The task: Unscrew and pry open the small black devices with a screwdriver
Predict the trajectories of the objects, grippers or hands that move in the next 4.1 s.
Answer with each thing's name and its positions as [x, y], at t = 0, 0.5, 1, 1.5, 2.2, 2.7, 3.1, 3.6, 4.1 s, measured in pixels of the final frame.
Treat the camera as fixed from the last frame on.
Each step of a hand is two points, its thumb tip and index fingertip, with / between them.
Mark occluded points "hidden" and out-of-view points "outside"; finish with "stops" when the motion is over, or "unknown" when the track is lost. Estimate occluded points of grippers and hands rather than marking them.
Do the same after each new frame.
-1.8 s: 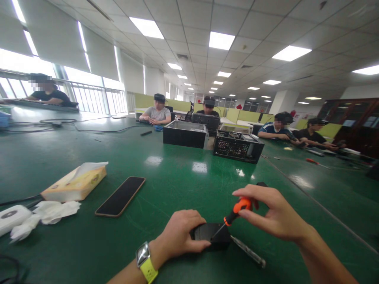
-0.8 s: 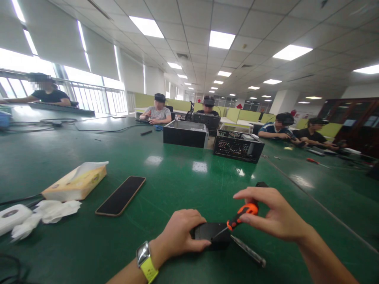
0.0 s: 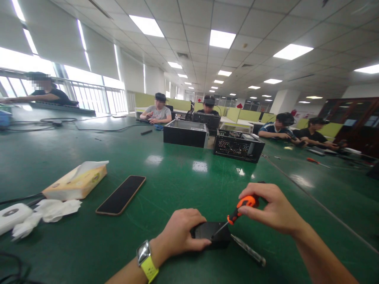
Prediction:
orange and black screwdriver: [234, 215] [230, 209] [229, 198] stops
clear tester screwdriver: [248, 249] [248, 249] [247, 247] [256, 230] [248, 230] [238, 232] [243, 221] [237, 232] [239, 235]
left hand: [212, 245]/[207, 230] [211, 243]/[207, 227] [211, 242]/[208, 227] [210, 241]/[207, 227] [210, 242]/[208, 228] [210, 242]/[207, 228] [208, 237]/[206, 223] [211, 248]/[208, 227] [210, 245]/[207, 227]
right hand: [239, 206]/[240, 203] [237, 214]/[239, 212] [249, 254]/[250, 245] [262, 238]/[263, 234] [255, 236]/[256, 232] [241, 237]/[238, 234] [247, 224]/[246, 224] [226, 245]/[220, 220] [224, 247]/[218, 224]

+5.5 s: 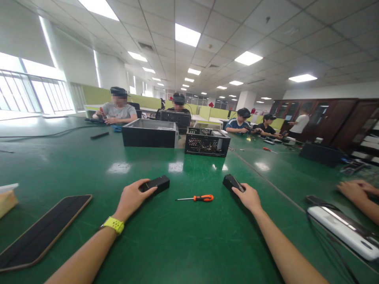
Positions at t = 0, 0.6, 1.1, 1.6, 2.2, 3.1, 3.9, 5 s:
orange and black screwdriver: [198, 198] [198, 198] [198, 198] [198, 198] [198, 198] [201, 197] [215, 196] [194, 206]
clear tester screwdriver: hidden [213, 213] [196, 246] [193, 246] [203, 218] [202, 209] stops
small black box device: [234, 185] [197, 209] [177, 245] [176, 248] [174, 249] [174, 250] stops
left hand: [156, 186]/[151, 181] [171, 199]/[168, 183] [173, 256]/[173, 237] [174, 263]/[172, 240] [172, 261]/[171, 241] [172, 261]/[171, 241] [172, 258]/[171, 242] [174, 261]/[171, 243]
right hand: [237, 187]/[238, 184] [204, 219]/[202, 206] [186, 266]/[182, 236] [186, 267]/[182, 236] [209, 217]/[204, 216] [207, 200]/[204, 196] [222, 180]/[219, 186] [196, 196]/[195, 189]

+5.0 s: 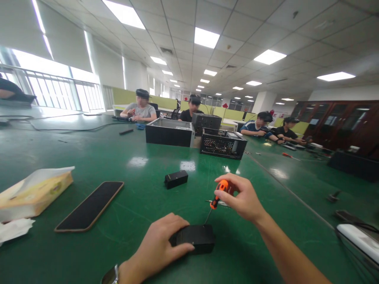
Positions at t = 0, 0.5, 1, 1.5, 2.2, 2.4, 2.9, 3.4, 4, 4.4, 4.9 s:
orange and black screwdriver: [216, 201] [217, 203] [220, 205] [218, 205] [217, 205] [210, 213] [207, 213] [207, 217] [213, 220] [209, 222] [207, 223]
right hand: [217, 192]/[215, 186] [221, 197]/[216, 187] [222, 199]/[218, 184] [222, 201]/[216, 185] [221, 200]/[217, 187] [216, 205]/[214, 192] [213, 207]/[211, 194] [218, 205]/[209, 192] [219, 211]/[213, 197] [220, 216]/[212, 204] [217, 220]/[208, 204]

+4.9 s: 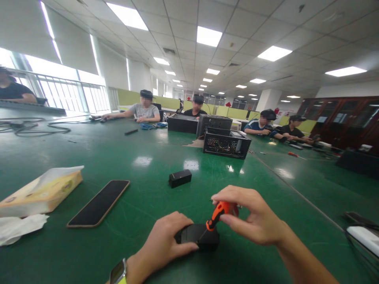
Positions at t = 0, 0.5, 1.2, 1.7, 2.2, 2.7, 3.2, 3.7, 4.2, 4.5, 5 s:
orange and black screwdriver: [213, 221] [217, 222] [214, 221] [216, 219] [213, 214] [216, 216] [218, 217] [223, 201] [224, 202] [224, 204] [226, 206]
right hand: [222, 218]/[213, 203] [217, 220]/[216, 205] [219, 217]/[214, 203] [218, 215]/[213, 200] [222, 207]/[214, 195] [222, 210]/[217, 196] [220, 211]/[216, 196] [230, 193]/[224, 185] [228, 194]/[224, 186] [228, 196]/[224, 184] [229, 199]/[224, 183]

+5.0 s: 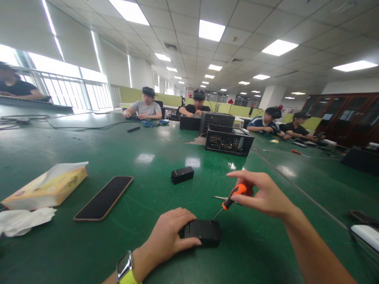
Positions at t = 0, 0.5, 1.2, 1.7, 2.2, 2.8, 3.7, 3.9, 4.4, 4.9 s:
orange and black screwdriver: [229, 202] [227, 201] [224, 192] stops
clear tester screwdriver: [223, 198] [223, 198] [223, 198] [233, 204] [238, 219] [238, 221] [240, 223] [240, 226] [239, 231] [232, 227]
left hand: [205, 246]/[198, 225] [204, 246]/[198, 223] [205, 245]/[197, 224] [203, 242]/[197, 225] stops
right hand: [232, 196]/[227, 179] [234, 196]/[228, 181] [232, 194]/[231, 187] [239, 208]/[238, 207] [247, 219]/[245, 217] [248, 217]/[250, 221] [250, 217]/[253, 224] [249, 218]/[252, 225] [250, 223]/[253, 231] [237, 219]/[243, 230]

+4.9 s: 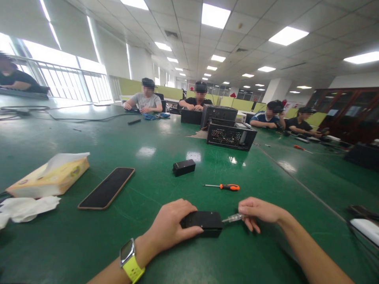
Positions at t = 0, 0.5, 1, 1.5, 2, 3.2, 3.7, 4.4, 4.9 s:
clear tester screwdriver: [235, 218] [243, 235] [238, 218] [253, 238] [236, 220] [230, 227] [237, 218] [233, 221] [233, 223]
right hand: [238, 211]/[244, 221] [245, 226]/[249, 231] [239, 205]/[244, 213] [248, 218]/[252, 212] [244, 214]/[252, 210] [227, 235]/[238, 245] [237, 228]/[247, 231] [216, 235]/[213, 214] [216, 233]/[212, 214]

